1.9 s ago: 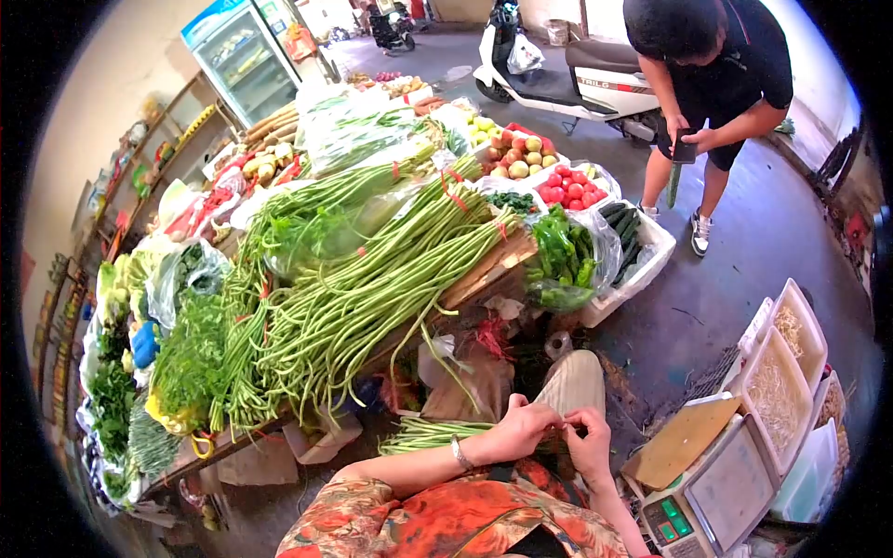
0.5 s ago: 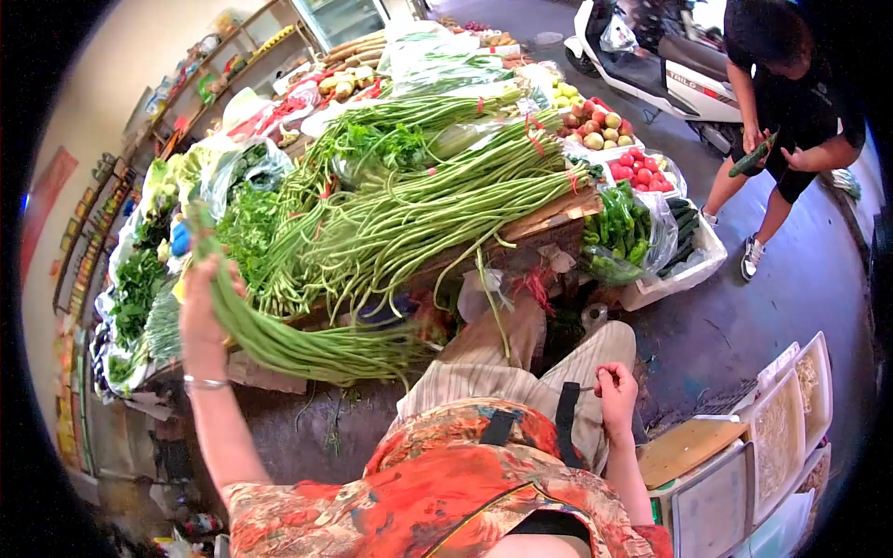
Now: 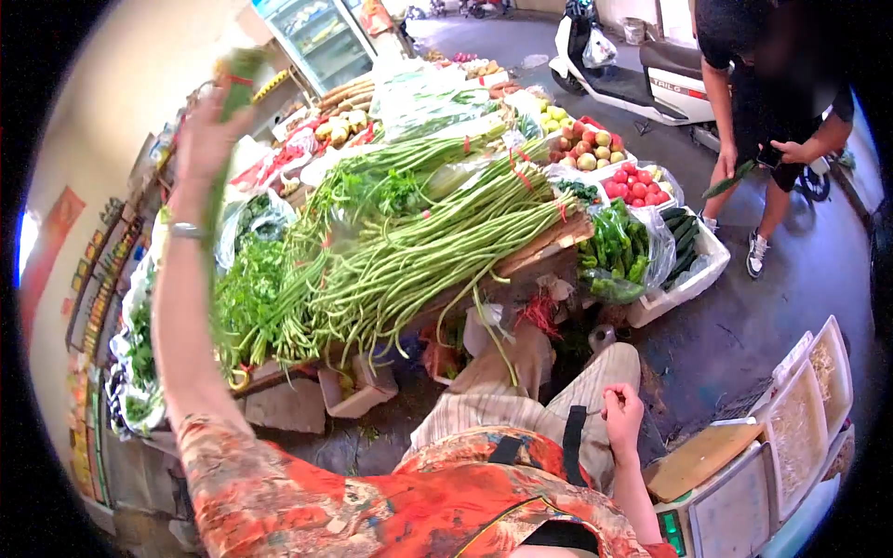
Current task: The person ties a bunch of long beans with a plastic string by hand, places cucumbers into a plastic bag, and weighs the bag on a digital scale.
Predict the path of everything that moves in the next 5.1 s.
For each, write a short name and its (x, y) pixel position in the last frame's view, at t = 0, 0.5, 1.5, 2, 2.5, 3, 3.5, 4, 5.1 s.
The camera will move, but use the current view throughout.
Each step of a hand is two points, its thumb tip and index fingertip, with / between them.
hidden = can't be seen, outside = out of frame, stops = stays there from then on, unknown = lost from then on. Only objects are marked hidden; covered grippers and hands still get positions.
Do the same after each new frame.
bunch of long green beans: (216, 216) (440, 229) (425, 225) stops
left hand: (250, 108)/(235, 83) (486, 182)/(479, 162) (507, 188)/(490, 159) (506, 188)/(492, 158) (509, 187)/(495, 159) (574, 237)/(590, 204) outside outside (573, 396)/(587, 366)
right hand: (611, 391)/(607, 391) (614, 390)/(613, 389) (588, 486)/(584, 486) (581, 493)/(577, 493) (572, 503)/(568, 503) (579, 505)/(576, 504) (581, 509)/(579, 508) (588, 509)/(585, 508) (622, 423)/(649, 407)

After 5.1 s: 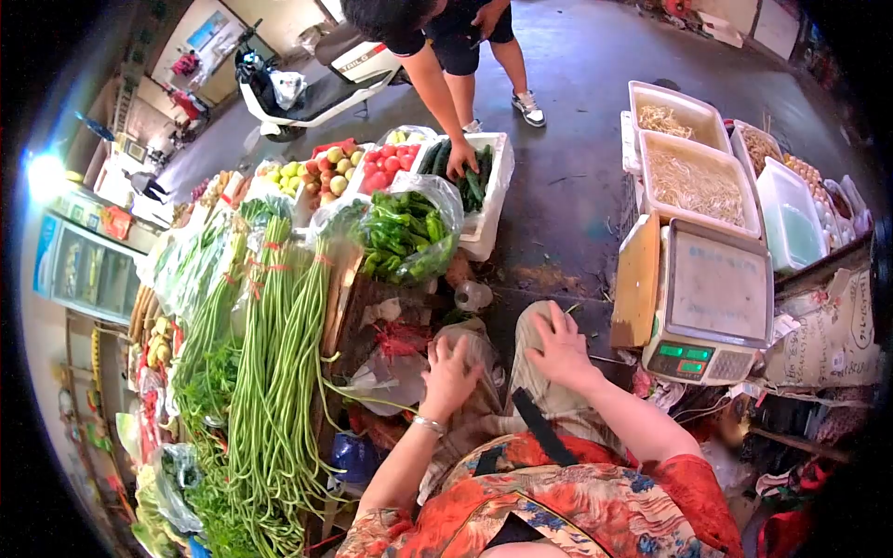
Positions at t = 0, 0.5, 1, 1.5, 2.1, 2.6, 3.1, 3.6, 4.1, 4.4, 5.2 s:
pair of dark green cucumbers: hidden hidden hidden hidden hidden hidden (422, 94) (422, 94) (422, 94) (422, 94) (654, 237)
left hand: (478, 370)/(463, 340) (478, 353)/(470, 323) stops
right hand: (532, 348)/(540, 314) (520, 316)/(522, 304) (518, 307)/(520, 302) (517, 305)/(520, 302) (517, 303)/(522, 301) (519, 302)/(522, 300) (519, 302)/(525, 299) (543, 229)/(555, 214) (587, 116)/(573, 124) (563, 68)/(549, 87) (657, 286)/(675, 238)

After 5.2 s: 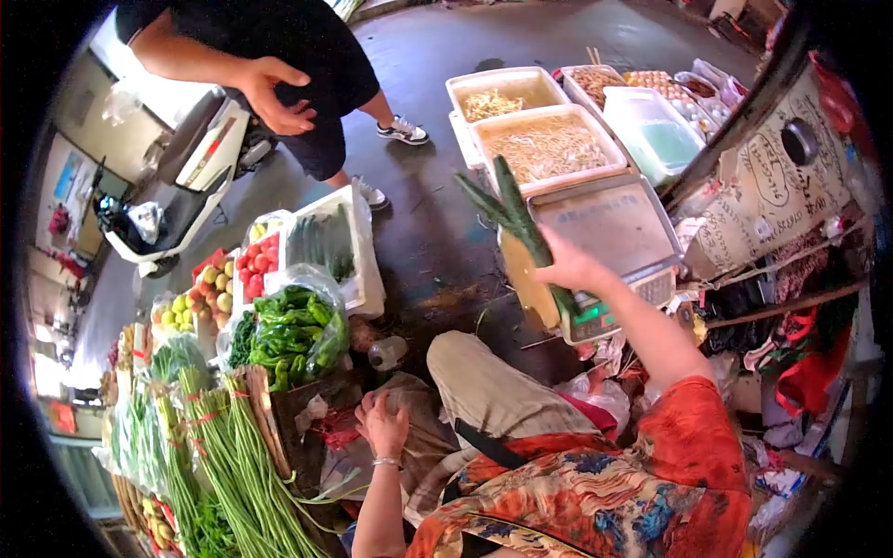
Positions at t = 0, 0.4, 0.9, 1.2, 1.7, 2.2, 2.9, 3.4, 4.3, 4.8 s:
pair of dark green cucumbers: (519, 223) (571, 224) (568, 233) (578, 234) stops
left hand: (404, 408)/(388, 395) (411, 404)/(396, 391) (414, 408)/(396, 394) (416, 409)/(398, 393) (431, 445)/(394, 413) (439, 458)/(403, 433) (438, 458)/(402, 433) (440, 458)/(402, 433) (448, 440)/(420, 414) (536, 368)/(534, 347)
right hand: (537, 273)/(536, 218) (592, 254)/(588, 214) (614, 270)/(605, 242) (675, 294)/(694, 281) (647, 302)/(642, 304) (644, 299)/(644, 304) (640, 309)/(643, 306) (641, 309)/(641, 308) (643, 313)/(637, 314) (583, 337)/(584, 337)

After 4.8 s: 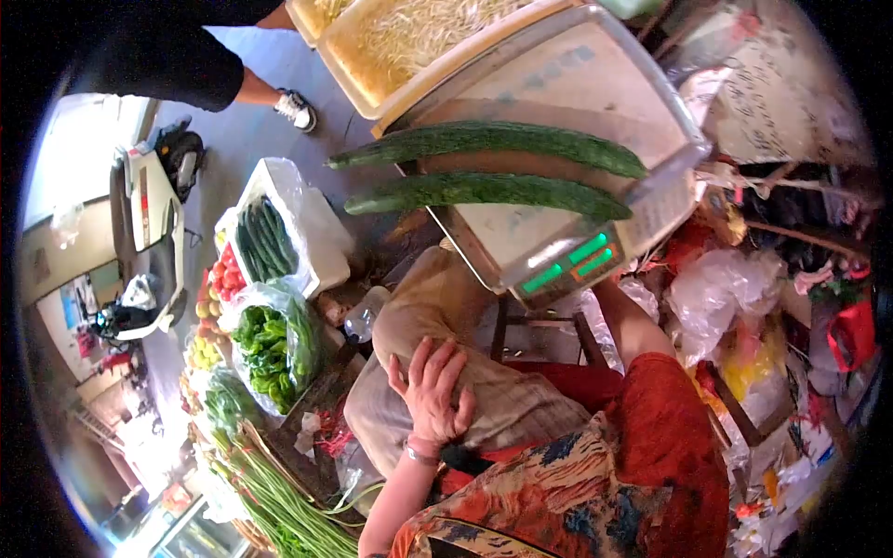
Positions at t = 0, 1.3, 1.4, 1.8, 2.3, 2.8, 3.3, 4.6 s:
pair of dark green cucumbers: (488, 165) (488, 165) (488, 165) (488, 165) (488, 165) (488, 165) (488, 165) (444, 200)
thin pink plastic bag: hidden (595, 394) (566, 464) (498, 511) (401, 517) (370, 488) (399, 452) (334, 524)
left hand: (470, 388)/(463, 356) (525, 429)/(525, 395) (547, 448)/(561, 430) (429, 480)/(424, 483) (335, 485)/(335, 488) (368, 496)/(359, 498) (390, 485)/(363, 479) (317, 527)/(314, 515)
right hand: (579, 242)/(581, 238) (589, 388)/(579, 385) (560, 467)/(546, 466) (601, 514)/(564, 513) (507, 537)/(510, 532) (396, 492)/(361, 483) (445, 420)/(427, 405) (470, 261)/(458, 198)

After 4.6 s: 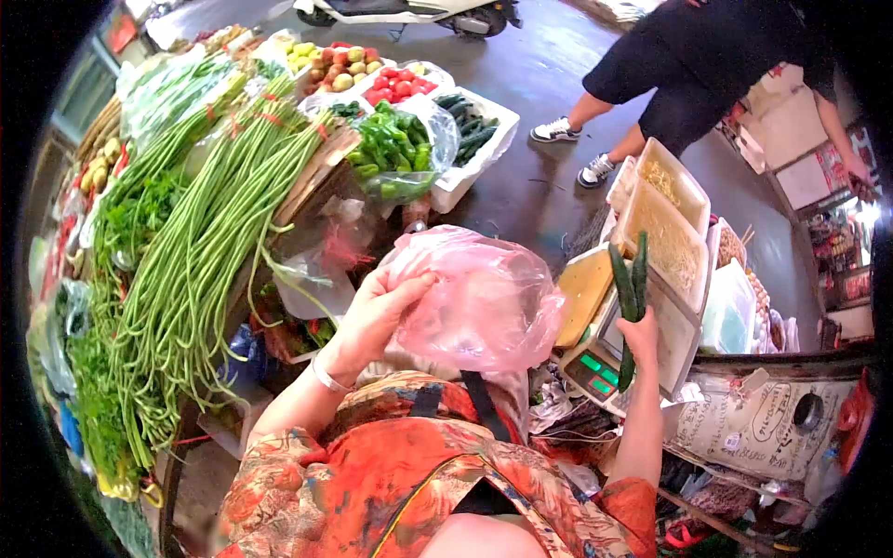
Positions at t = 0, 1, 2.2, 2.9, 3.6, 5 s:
pair of dark green cucumbers: (632, 300) (395, 321) (387, 284) (438, 301) (396, 309) (452, 295)
thin pink plastic bag: (474, 300) (416, 312) (376, 278) (423, 291) (383, 291) (452, 289)
left hand: (429, 274)/(439, 267) (336, 270)/(350, 277) (278, 222)/(280, 224) (378, 311)/(387, 295) (394, 305)/(400, 285) (430, 269)/(432, 254)
right hand: (623, 323)/(639, 307) (414, 355)/(388, 287) (493, 333)/(481, 318) (379, 336)/(360, 324) (398, 294)/(382, 251) (467, 261)/(464, 260)

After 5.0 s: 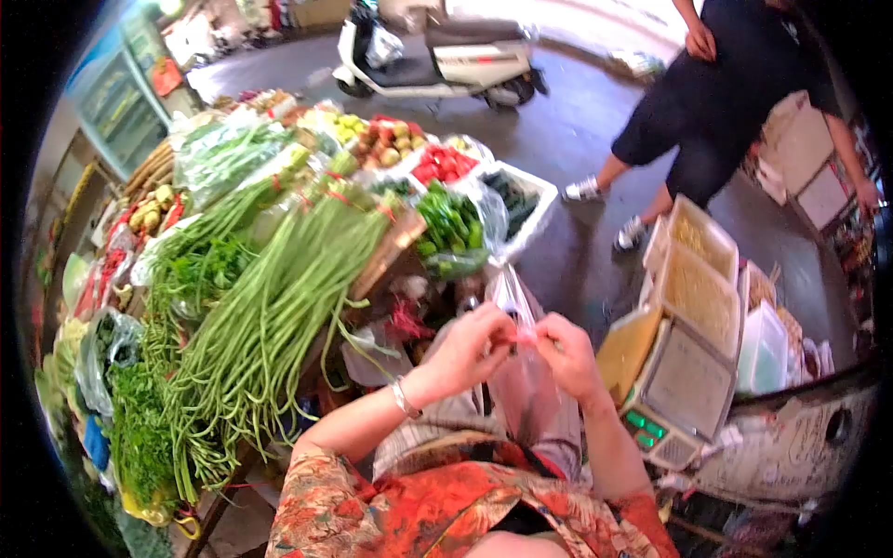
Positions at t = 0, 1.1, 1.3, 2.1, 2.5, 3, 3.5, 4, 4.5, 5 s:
pair of dark green cucumbers: (523, 365) (502, 374) (502, 373) (504, 365) (515, 368) (508, 388) (553, 299) (609, 275) (685, 368) (684, 374)
thin pink plastic bag: (523, 360) (503, 366) (501, 365) (502, 356) (513, 361) (505, 381) (556, 294) (613, 271) (687, 366) (685, 373)
left hand: (505, 344)/(508, 332) (521, 350)/(523, 355) (519, 345)/(523, 349) (527, 304)/(534, 302) (556, 327)/(569, 320) (523, 317)/(536, 304) (368, 270)/(363, 235) (371, 270)/(369, 236) stops
right hand: (535, 336)/(532, 335) (543, 358)/(541, 350) (538, 367)/(532, 357) (543, 363)/(540, 332) (526, 337)/(516, 315) (515, 342)/(504, 348) (602, 253)/(591, 265) (670, 244)/(660, 253) (729, 365)/(721, 367) (712, 389)/(728, 382)

